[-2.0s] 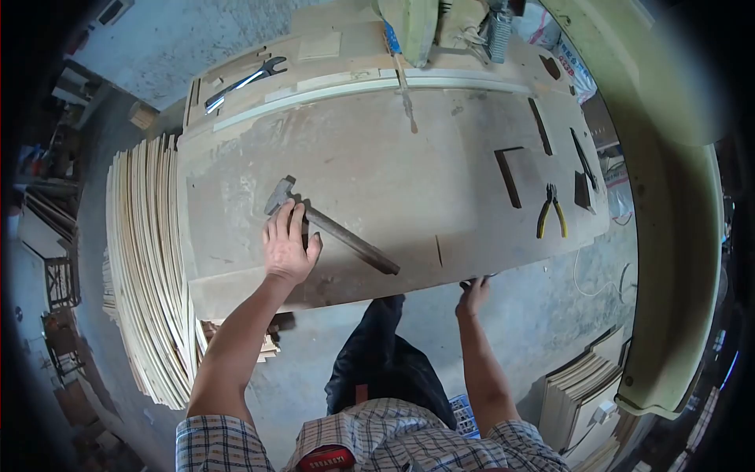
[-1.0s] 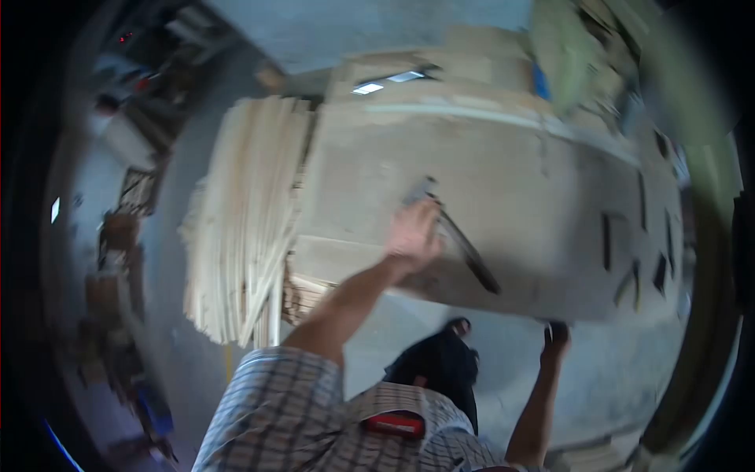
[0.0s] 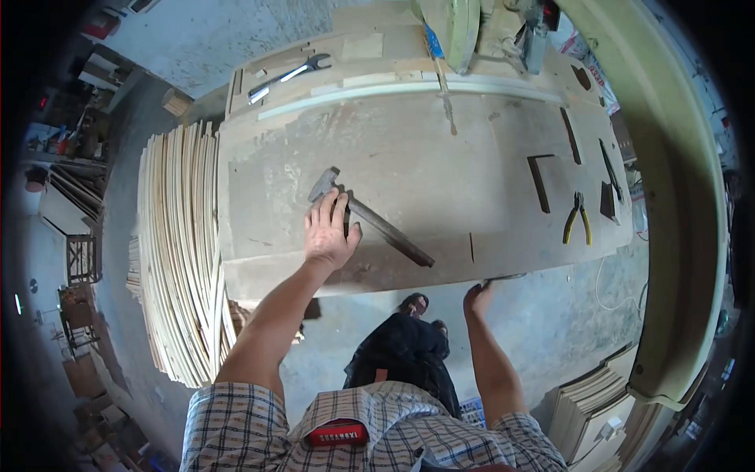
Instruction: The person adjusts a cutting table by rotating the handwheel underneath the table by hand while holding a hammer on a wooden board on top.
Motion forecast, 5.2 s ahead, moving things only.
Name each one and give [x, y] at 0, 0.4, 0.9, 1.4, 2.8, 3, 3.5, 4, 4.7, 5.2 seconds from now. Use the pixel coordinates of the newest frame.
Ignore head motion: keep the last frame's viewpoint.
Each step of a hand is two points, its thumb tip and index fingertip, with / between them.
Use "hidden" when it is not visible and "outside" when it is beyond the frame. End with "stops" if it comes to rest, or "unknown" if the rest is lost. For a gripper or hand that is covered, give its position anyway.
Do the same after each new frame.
metal handwheel: [500, 280] [505, 278] [505, 276] [503, 274] [497, 275] [498, 274] [492, 274] [485, 279] [488, 279] [500, 274]
right hand: [482, 284]/[491, 273] [512, 272]/[503, 270] [501, 274]/[498, 272] [489, 272]/[494, 269] [481, 273]/[486, 268] [508, 271]/[503, 268] [480, 278]/[481, 276] [487, 279]/[489, 274] [484, 281]/[490, 275] [488, 274]/[487, 273]

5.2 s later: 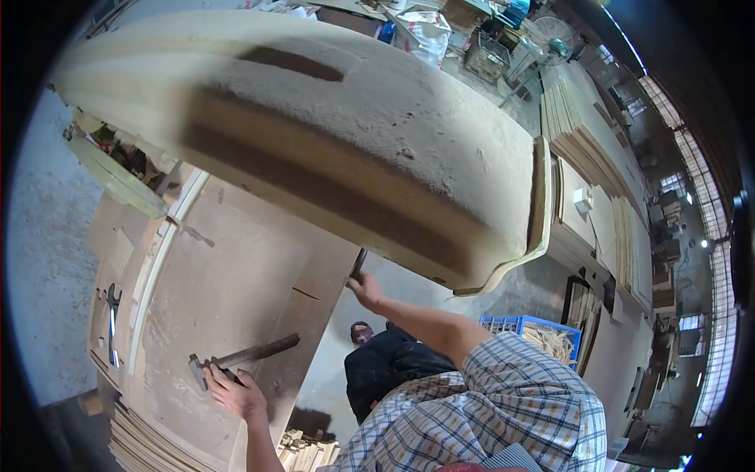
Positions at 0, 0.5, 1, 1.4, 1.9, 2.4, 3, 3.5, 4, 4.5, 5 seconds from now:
green saw head with blue blade: [121, 171] [121, 171] [162, 197] [171, 213] [188, 210] [200, 225] [229, 261] [249, 274] [269, 285] [287, 296] [287, 296]
right hand: [350, 278]/[350, 277] [322, 234]/[322, 231] [151, 139]/[157, 144] [163, 154]/[169, 159] [191, 156]/[194, 150] [211, 165]/[213, 157] [224, 181]/[229, 185] [231, 192]/[232, 198] [305, 219]/[293, 202] [367, 250]/[362, 249] [361, 291]/[363, 289]

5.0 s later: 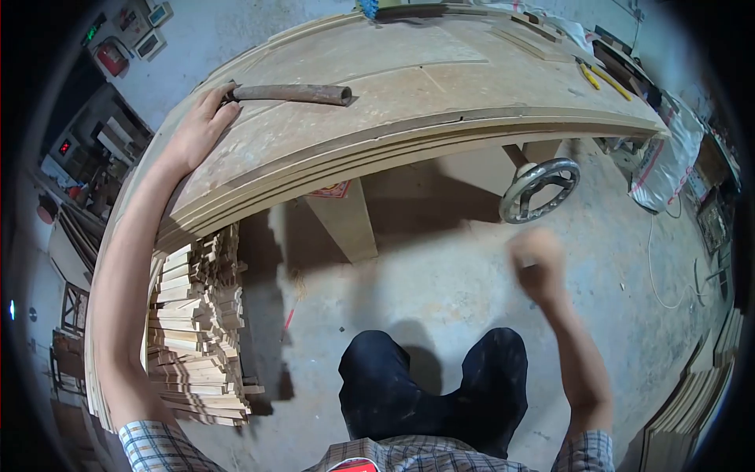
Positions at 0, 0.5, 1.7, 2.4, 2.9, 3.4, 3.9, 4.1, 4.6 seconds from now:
metal handwheel: [540, 190] [522, 199] [532, 192] [538, 191] [531, 193] [537, 195] [552, 190] [534, 195] [553, 187]
right hand: [511, 249]/[515, 251] [520, 163]/[521, 171] [549, 155]/[550, 160] [562, 155]/[562, 162] [542, 152]/[549, 168] [564, 164]/[568, 161] [487, 214]/[494, 214] [549, 159]/[554, 159] [494, 209]/[505, 212]

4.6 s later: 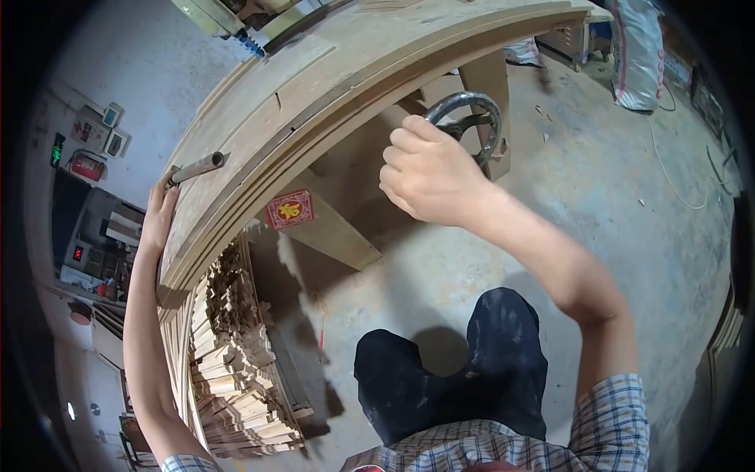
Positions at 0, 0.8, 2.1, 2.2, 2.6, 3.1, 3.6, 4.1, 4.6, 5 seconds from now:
metal handwheel: [461, 130] [426, 149] [452, 140] [463, 135] [404, 158] [462, 136] [440, 143] [448, 142] [416, 143] [428, 150]
right hand: [393, 183]/[405, 182] [414, 120]/[431, 107] [471, 86]/[479, 90] [469, 74]/[467, 86] [370, 222]/[382, 213] [476, 142]/[452, 144] [403, 193]/[404, 183] [467, 89]/[469, 100] [382, 163]/[394, 151] [408, 236]/[409, 227]

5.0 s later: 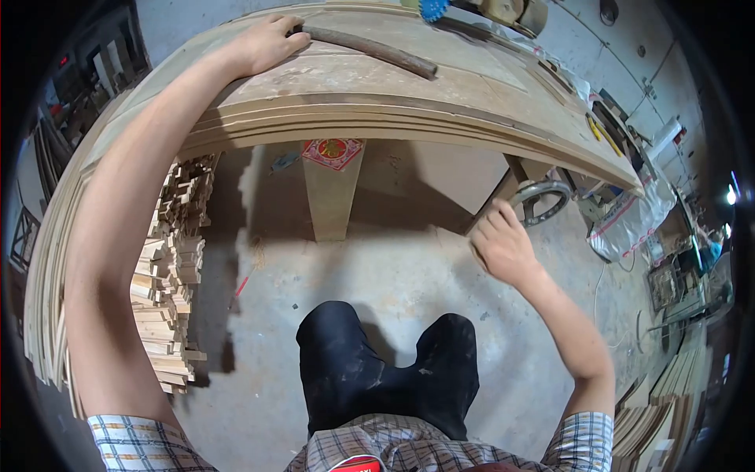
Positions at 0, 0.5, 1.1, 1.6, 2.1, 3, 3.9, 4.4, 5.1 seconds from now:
left hand: [308, 36]/[299, 19] [306, 34]/[298, 19] [307, 36]/[298, 18] [306, 36]/[301, 19] [310, 35]/[303, 19] [308, 35]/[306, 20] [555, 213]/[566, 182] [518, 217]/[511, 207] [511, 214]/[508, 205]
right hand: [478, 244]/[482, 238] [573, 182]/[557, 182] [494, 241]/[500, 228] [551, 217]/[525, 202] [549, 205]/[552, 202] [556, 218]/[540, 215] [559, 216]/[534, 220] [557, 196]/[563, 185] [541, 219]/[525, 216]

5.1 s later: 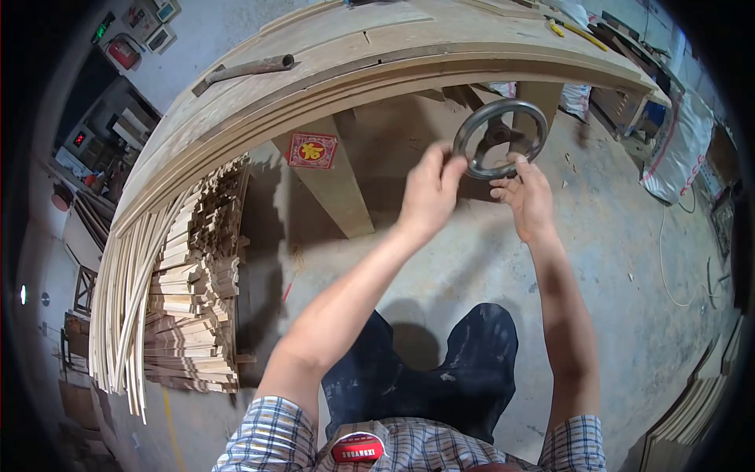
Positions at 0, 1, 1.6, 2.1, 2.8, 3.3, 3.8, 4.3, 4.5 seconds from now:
metal handwheel: [500, 139] [503, 141] [510, 135] [502, 138] [465, 124] [492, 137] stops
left hand: [463, 158]/[461, 149] [476, 157]/[471, 155] [489, 124]/[475, 123] [476, 159]/[476, 155] [470, 120]/[443, 97] [461, 133]/[459, 136] [476, 168]/[473, 158] [383, 200]/[391, 185] [269, 120]/[266, 91]
right hand: [523, 156]/[506, 158] [520, 144]/[518, 135] [532, 140]/[538, 110] [516, 98]/[518, 103] [443, 145]/[442, 112] [442, 209]/[431, 188] [464, 124]/[529, 93] [461, 158]/[461, 115] [460, 161]/[460, 115]

